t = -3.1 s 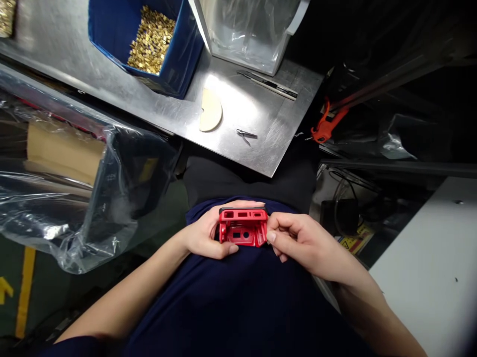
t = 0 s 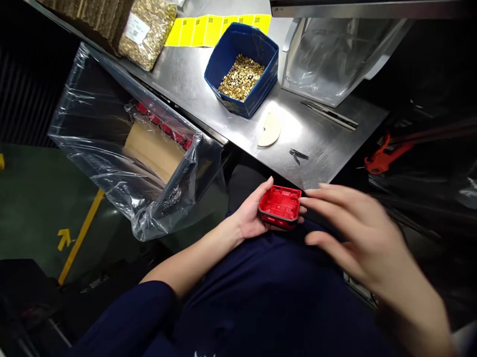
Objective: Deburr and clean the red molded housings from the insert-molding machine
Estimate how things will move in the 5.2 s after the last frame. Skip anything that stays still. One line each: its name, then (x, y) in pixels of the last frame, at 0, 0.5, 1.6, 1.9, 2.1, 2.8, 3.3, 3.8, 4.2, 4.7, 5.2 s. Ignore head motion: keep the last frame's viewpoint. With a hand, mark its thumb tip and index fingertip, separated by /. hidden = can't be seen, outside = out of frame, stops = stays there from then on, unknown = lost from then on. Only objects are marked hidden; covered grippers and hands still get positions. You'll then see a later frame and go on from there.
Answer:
red and black molded housing: (280, 206) (298, 207) (303, 217) (303, 218) (302, 219) (302, 218) (301, 218) (309, 186) (322, 145) stops
left hand: (270, 179)/(298, 196) (307, 251)/(296, 180) (313, 246)/(310, 193) (311, 246)/(311, 194) (311, 248)/(309, 195) (308, 247)/(310, 196) (307, 248)/(311, 201) (323, 223)/(313, 162) (233, 65)/(231, 63) (237, 71)/(234, 73) (234, 66)/(233, 67)
right hand: (308, 238)/(307, 205) (300, 224)/(302, 230) (331, 232)/(326, 237) (323, 232)/(319, 239) (320, 231)/(319, 242) (320, 237)/(317, 244) (321, 228)/(315, 236) (316, 195)/(310, 199) (299, 153)/(310, 151) (332, 208)/(320, 211) (344, 204)/(331, 205)

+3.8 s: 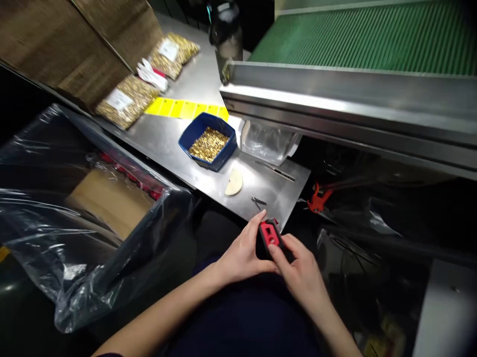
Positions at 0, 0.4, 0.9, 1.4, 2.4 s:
red and black molded housing: (270, 236) (278, 196) stops
left hand: (283, 272)/(269, 216) (207, 141)/(206, 139) (211, 142)/(208, 142) (208, 139)/(208, 139) (315, 209)/(310, 203)
right hand: (274, 246)/(272, 248) (262, 203)/(270, 201) (292, 253)/(285, 256) (299, 249)/(291, 251) (318, 220)/(317, 211)

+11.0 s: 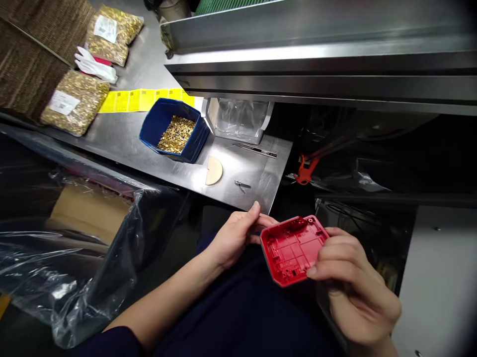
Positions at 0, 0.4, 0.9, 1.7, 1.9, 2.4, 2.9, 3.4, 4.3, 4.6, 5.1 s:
red and black molded housing: (294, 250) (302, 249) (297, 262) (290, 249) (289, 250) (288, 252) (284, 249) (280, 249) (280, 266) (285, 277) (286, 277)
left hand: (260, 203)/(275, 231) (280, 228)/(285, 228) (297, 252)/(300, 229) (288, 255)/(277, 228) (288, 259)/(287, 235) (287, 258)/(290, 238) (271, 230)/(283, 230) (286, 250)/(281, 236) (294, 271)/(288, 258) (301, 290)/(292, 269) (304, 290)/(297, 271)
right hand: (325, 269)/(312, 281) (331, 267)/(324, 276) (326, 286)/(302, 298) (298, 277)/(301, 230) (300, 287)/(300, 235) (301, 271)/(298, 243) (298, 259)/(294, 236) (293, 235)/(285, 238) (298, 244)/(297, 261) (290, 265)/(304, 274) (311, 217)/(312, 244)

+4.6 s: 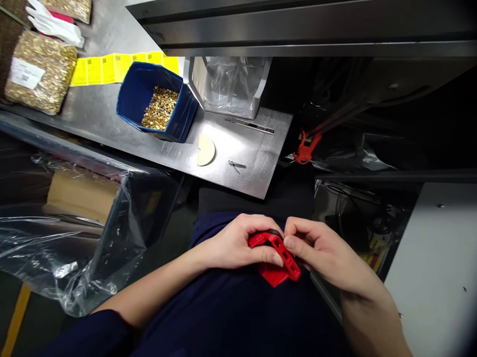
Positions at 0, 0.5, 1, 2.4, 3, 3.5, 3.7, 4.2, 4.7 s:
red and black molded housing: (274, 258) (276, 258) (267, 245) (263, 237) stops
left hand: (290, 269)/(284, 249) (294, 269)/(289, 251) (274, 248)/(274, 237) (271, 222)/(265, 227) stops
right hand: (281, 246)/(295, 253) (306, 195)/(306, 224) (288, 224)/(282, 212) (287, 213)/(275, 214) (289, 211)/(275, 215) (289, 212)/(275, 213) (290, 211)/(278, 215) stops

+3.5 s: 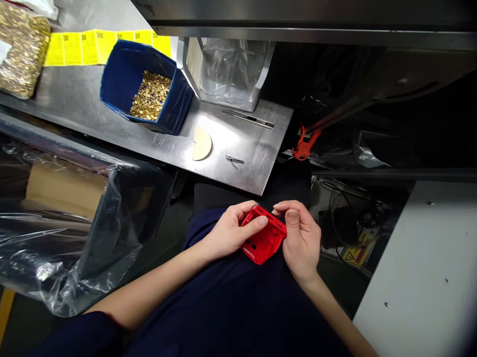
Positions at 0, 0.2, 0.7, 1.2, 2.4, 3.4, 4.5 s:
red and black molded housing: (262, 235) (263, 235) (263, 235) (263, 234) (260, 234) (256, 237) (259, 248)
left hand: (272, 220)/(264, 225) (272, 219)/(264, 225) (273, 219)/(264, 225) (273, 217)/(264, 224) (260, 208)/(269, 209) (260, 203)/(266, 214) (269, 222)/(280, 217)
right hand: (289, 210)/(275, 211) (290, 209)/(277, 214) (291, 209)/(277, 213) (292, 210)/(278, 213) (272, 227)/(267, 214) (267, 216)/(260, 209) (269, 222)/(259, 217)

